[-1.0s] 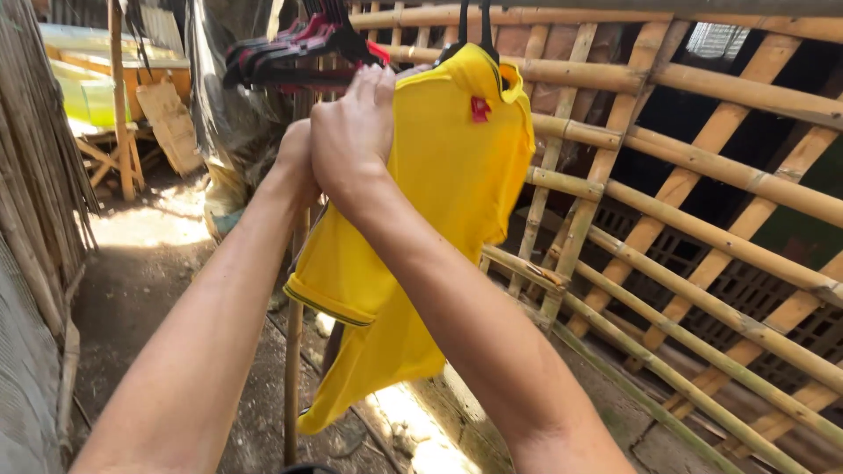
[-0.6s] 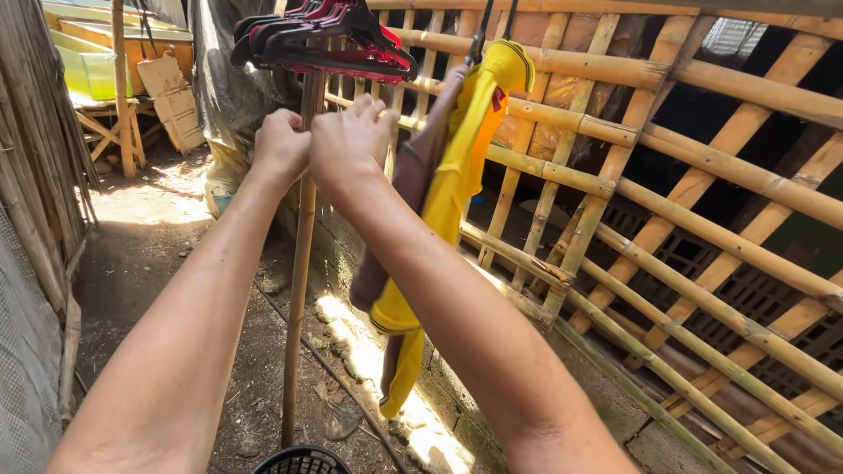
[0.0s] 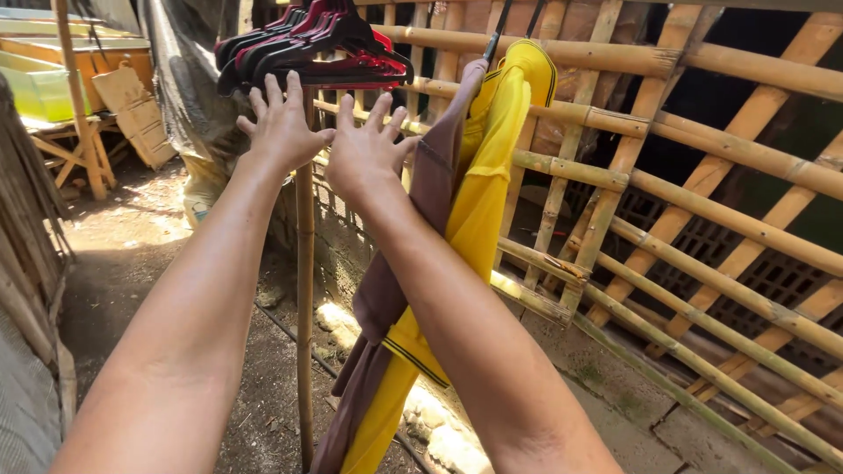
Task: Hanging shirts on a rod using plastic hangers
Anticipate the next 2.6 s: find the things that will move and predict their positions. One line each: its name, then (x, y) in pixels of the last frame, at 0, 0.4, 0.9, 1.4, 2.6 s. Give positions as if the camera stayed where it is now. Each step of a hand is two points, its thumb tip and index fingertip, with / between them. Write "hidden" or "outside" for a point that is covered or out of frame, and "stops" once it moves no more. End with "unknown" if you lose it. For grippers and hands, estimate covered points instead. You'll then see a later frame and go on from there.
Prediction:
black plastic hanger: hidden (324, 52) (324, 52) (325, 48) (346, 57)
left hand: (336, 133)/(291, 72) (294, 113)/(274, 63) (263, 102)/(260, 87) (340, 99)/(311, 54) (308, 89)/(286, 68)
right hand: (348, 162)/(350, 95) (340, 148)/(356, 89) (316, 151)/(350, 105) (328, 136)/(357, 108) (353, 127)/(370, 113)

